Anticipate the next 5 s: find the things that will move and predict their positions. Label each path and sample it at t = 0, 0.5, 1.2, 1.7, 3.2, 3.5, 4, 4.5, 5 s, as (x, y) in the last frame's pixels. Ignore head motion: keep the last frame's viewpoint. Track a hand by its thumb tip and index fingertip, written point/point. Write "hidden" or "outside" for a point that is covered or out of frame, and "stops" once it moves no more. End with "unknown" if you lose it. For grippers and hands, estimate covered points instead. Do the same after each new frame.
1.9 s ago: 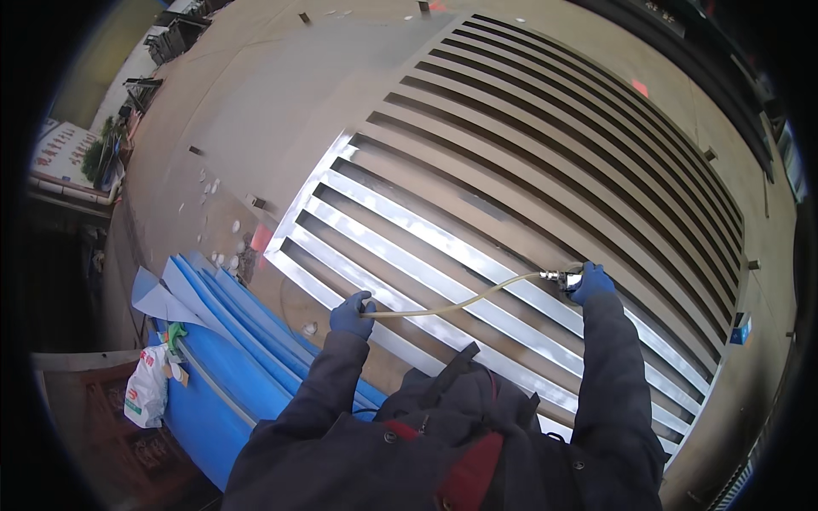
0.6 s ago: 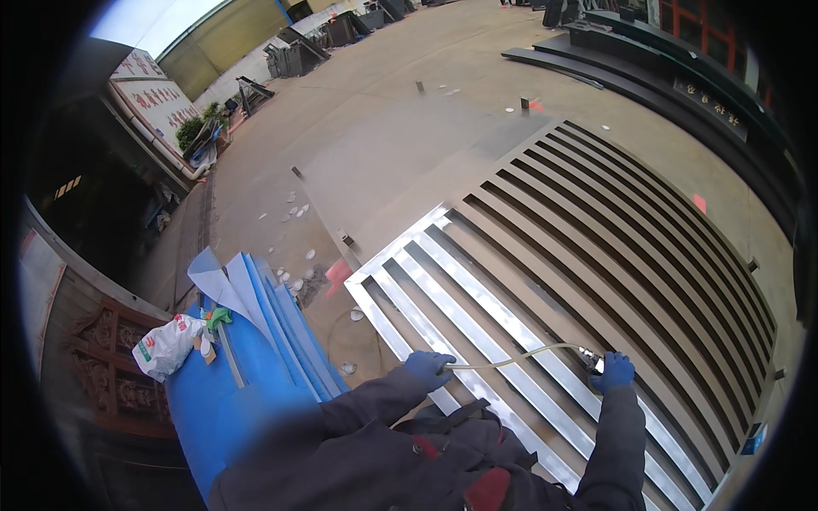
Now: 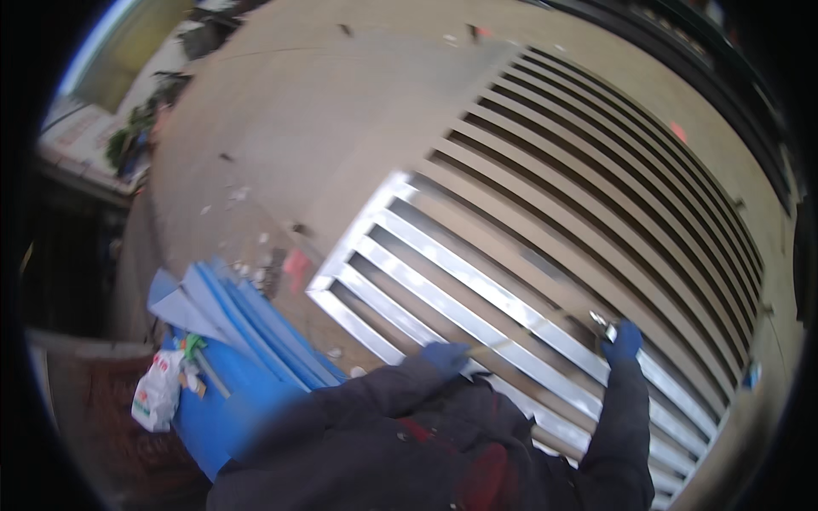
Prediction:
yellow and black pneumatic sander: (611, 332) (617, 346) (614, 331) (606, 325) (618, 336) (618, 332) (618, 328) (561, 301) (561, 294)
yellowish air hose: (518, 336) (534, 338) (530, 323) (525, 302) (522, 307) (523, 295) (519, 292) (463, 265) (443, 287)
left hand: (466, 359)/(465, 349) (464, 364)/(469, 353) (470, 352)/(475, 340) (466, 333)/(468, 323) (423, 344)/(423, 346) (432, 336)/(434, 335) (422, 328)/(422, 323) (374, 283)/(375, 250) (540, 338)/(575, 309)
right hand: (604, 333)/(614, 328) (608, 348)/(623, 337) (605, 333)/(621, 326) (601, 326)/(616, 321) (614, 337)/(630, 335) (610, 331)/(627, 333) (611, 327)/(626, 329) (560, 310)/(574, 299) (552, 301)/(562, 294)

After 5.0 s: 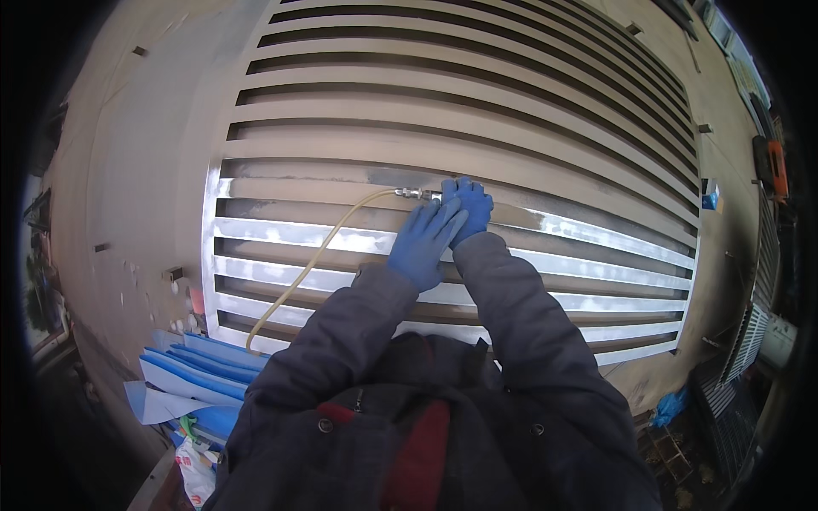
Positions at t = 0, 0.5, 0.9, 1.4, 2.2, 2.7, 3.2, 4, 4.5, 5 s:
yellow and black pneumatic sander: (445, 198) (422, 194) (409, 199) (424, 203) (486, 203) (434, 195) (442, 195) (474, 206) (515, 208) (507, 205)
yellowish air hose: (316, 255) (319, 278) (300, 258) (322, 230) (371, 234) (311, 264) (339, 229) (337, 332) (393, 314) (388, 320)
left hand: (441, 260)/(465, 213) (444, 226)/(421, 171) (437, 226)/(408, 174) (443, 227)/(427, 175) (497, 233)/(493, 181) (453, 225)/(443, 168) (454, 210)/(443, 176) (479, 218)/(482, 188) (516, 219)/(519, 189) (507, 218)/(509, 188)
right hand: (441, 206)/(449, 193) (426, 206)/(427, 182) (418, 204)/(416, 177) (431, 206)/(433, 189) (488, 216)/(492, 187) (426, 201)/(437, 160) (511, 255)/(531, 234) (520, 273)/(545, 250) stops

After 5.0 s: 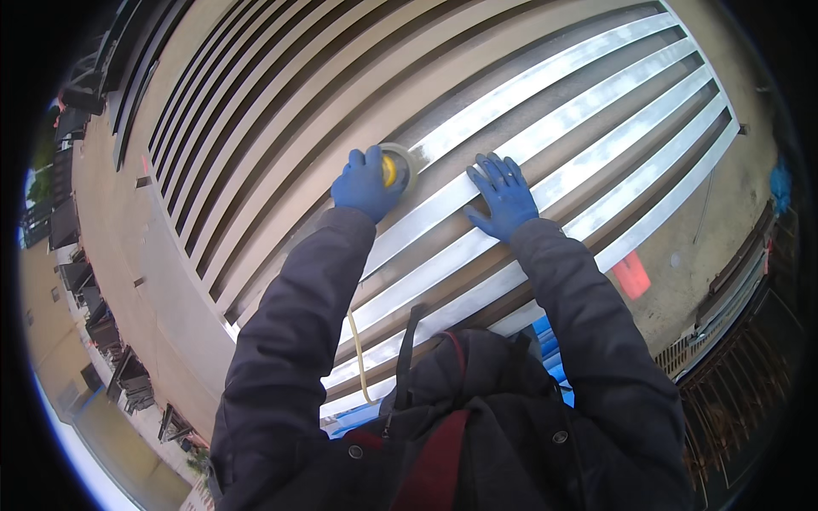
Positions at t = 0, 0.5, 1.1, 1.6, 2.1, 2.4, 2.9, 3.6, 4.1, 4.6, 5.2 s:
yellow and black pneumatic sander: (390, 170) (383, 175) (382, 177) (335, 216) (284, 309) (292, 345) (298, 354) (292, 298) (371, 241) (355, 315) (351, 333)
yellowish air hose: (359, 354) (357, 352) (359, 354) (345, 377) (376, 384) (387, 414) (391, 425) (356, 395) (391, 368) (404, 419) (408, 430)
worn white sanding disc: hidden hidden hidden hidden (276, 293) (286, 330) (293, 338) (311, 285) (399, 230) (385, 318) (368, 334)
left hand: (401, 179)/(377, 154) (394, 182)/(371, 159) (394, 184)/(369, 161) (345, 219)/(314, 202) (247, 319)/(258, 293) (261, 355)/(266, 320) (263, 361)/(270, 320) (284, 300)/(277, 280) (362, 231)/(354, 213) (338, 327)/(339, 282) (318, 328)/(343, 302)
right hand: (469, 208)/(471, 166) (470, 205)/(475, 166) (472, 202)/(476, 164) (473, 199)/(475, 161) (430, 211)/(429, 176) (307, 391)/(261, 368) (325, 428)/(285, 423) (466, 321)/(463, 296) (498, 281)/(500, 249) (389, 373)/(379, 320) (391, 393)/(371, 368)

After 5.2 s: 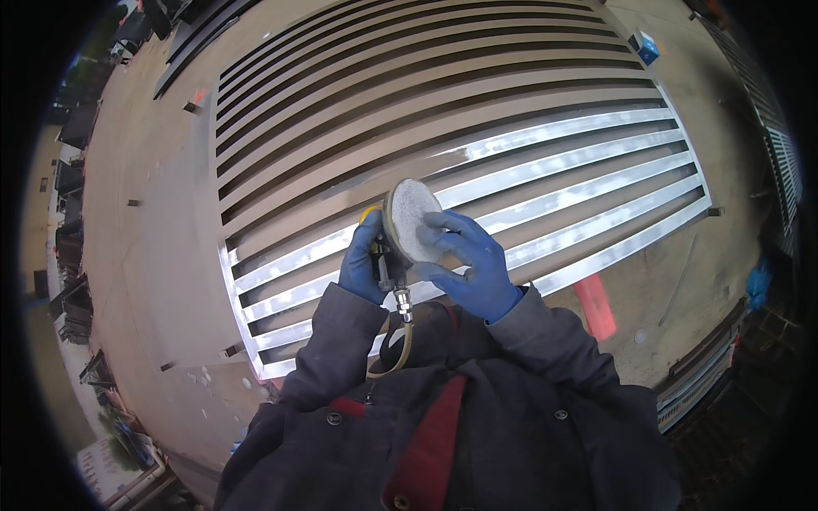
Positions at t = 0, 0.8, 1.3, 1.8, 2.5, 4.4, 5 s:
yellow and black pneumatic sander: (390, 234) (427, 241) (443, 256) (476, 311) (573, 360) (515, 201) (638, 294)
yellowish air hose: (404, 351) (461, 359) (448, 373) (426, 403) hidden (502, 303) (626, 377)
worn white sanding disc: (417, 221) (433, 218) (464, 219) (507, 280) (541, 310) (582, 348) (600, 325)
left hand: (369, 216)/(393, 208) (406, 226)/(422, 227) (424, 232)/(442, 237) (466, 294)/(474, 291) (578, 353)/(568, 331) (523, 195)/(500, 184) (639, 286)/(635, 279)
right hand: (421, 273)/(421, 232) (480, 265)/(479, 253) (483, 290)/(490, 280) (504, 337)/(507, 330) (609, 355)/(602, 360) (594, 400)/(582, 406) (648, 354)/(642, 356)

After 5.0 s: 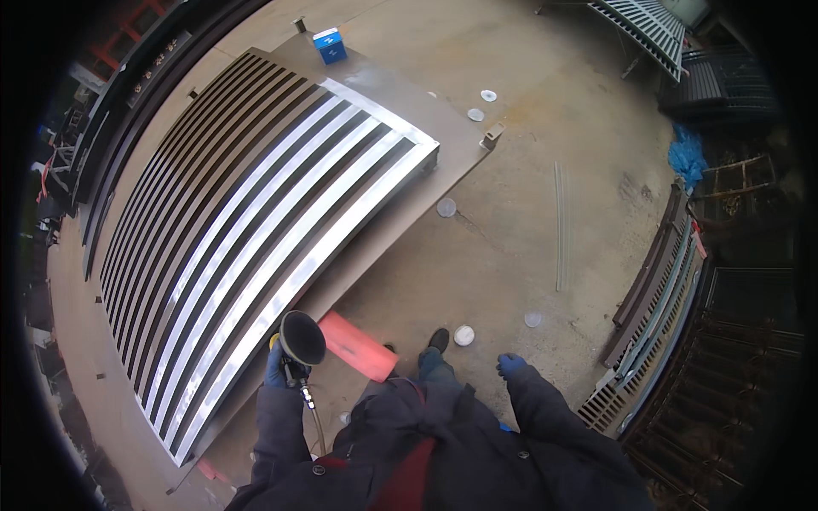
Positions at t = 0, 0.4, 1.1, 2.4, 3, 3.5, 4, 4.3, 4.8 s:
yellow and black pneumatic sander: (297, 344) (388, 282) (491, 140) (466, 116) (460, 103) (444, 90) (459, 92) (461, 95) (461, 101)
yellowish air hose: (320, 432) (383, 381) (487, 208) hidden (461, 131) (455, 110) (472, 117) (480, 123) (481, 128)
small blue cardboard box: (330, 46) (330, 46) (330, 46) (330, 46) (337, 51) (393, 102) (400, 111) (389, 102) (390, 83)
left hand: (275, 340)/(286, 330) (360, 267)/(381, 261) (468, 126)/(479, 130) (461, 113)/(453, 135) (456, 100)/(451, 124) (441, 87)/(435, 108) (456, 89)/(452, 112) (459, 94)/(452, 115) (460, 100)/(453, 121)
right hand: (498, 356)/(496, 359) (524, 334)/(524, 335) (552, 259)/(551, 264) (369, 47)/(377, 58) (356, 62)/(358, 68) (374, 75)/(363, 74) (380, 109)/(372, 112) (385, 92)/(370, 89) (418, 89)/(416, 94)

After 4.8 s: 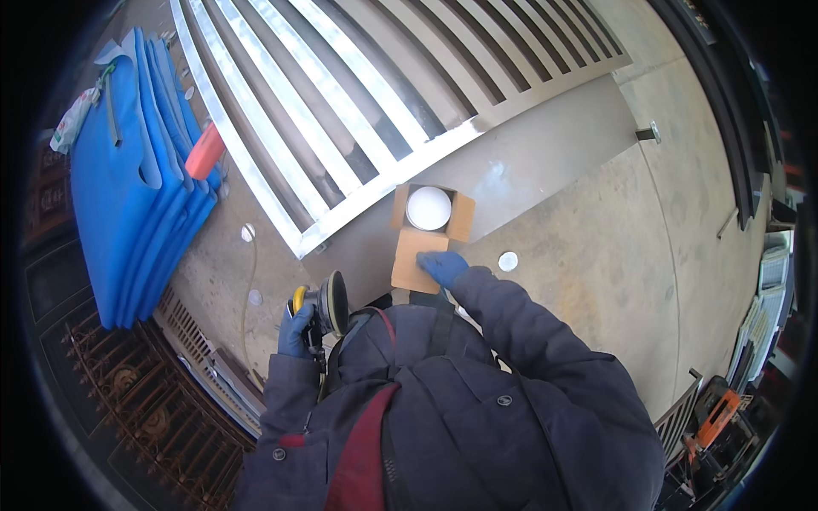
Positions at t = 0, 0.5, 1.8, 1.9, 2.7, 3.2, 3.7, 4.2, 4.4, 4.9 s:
yellow and black pneumatic sander: (322, 307) (322, 319) (260, 309) (256, 310) (176, 348) (153, 308) (126, 272) (118, 235) (117, 214) (111, 191)
yellowish air hose: (244, 313) (243, 343) (299, 392) (295, 392) (217, 410) (191, 366) (148, 323) (128, 287) (124, 267) (115, 233)
clean white sanding disc: (428, 207) (422, 204) (353, 247) (325, 263) (159, 353) (131, 311) (117, 264) (102, 231) (90, 212) (83, 179)
left hand: (306, 307)/(307, 287) (307, 320)/(303, 299) (232, 316)/(246, 294) (224, 319)/(237, 296) (166, 350)/(170, 335) (143, 315)/(148, 296) (115, 273)/(121, 253) (109, 232)/(117, 217) (108, 215)/(116, 201) (101, 184)/(109, 169)
right hand: (418, 259)/(422, 253) (414, 225)/(436, 186) (376, 246)/(381, 227) (337, 272)/(340, 247) (180, 366)/(152, 356) (141, 336)/(122, 317) (105, 291)/(94, 256) (98, 228)/(101, 212) (93, 196)/(99, 187) (87, 167)/(93, 163)

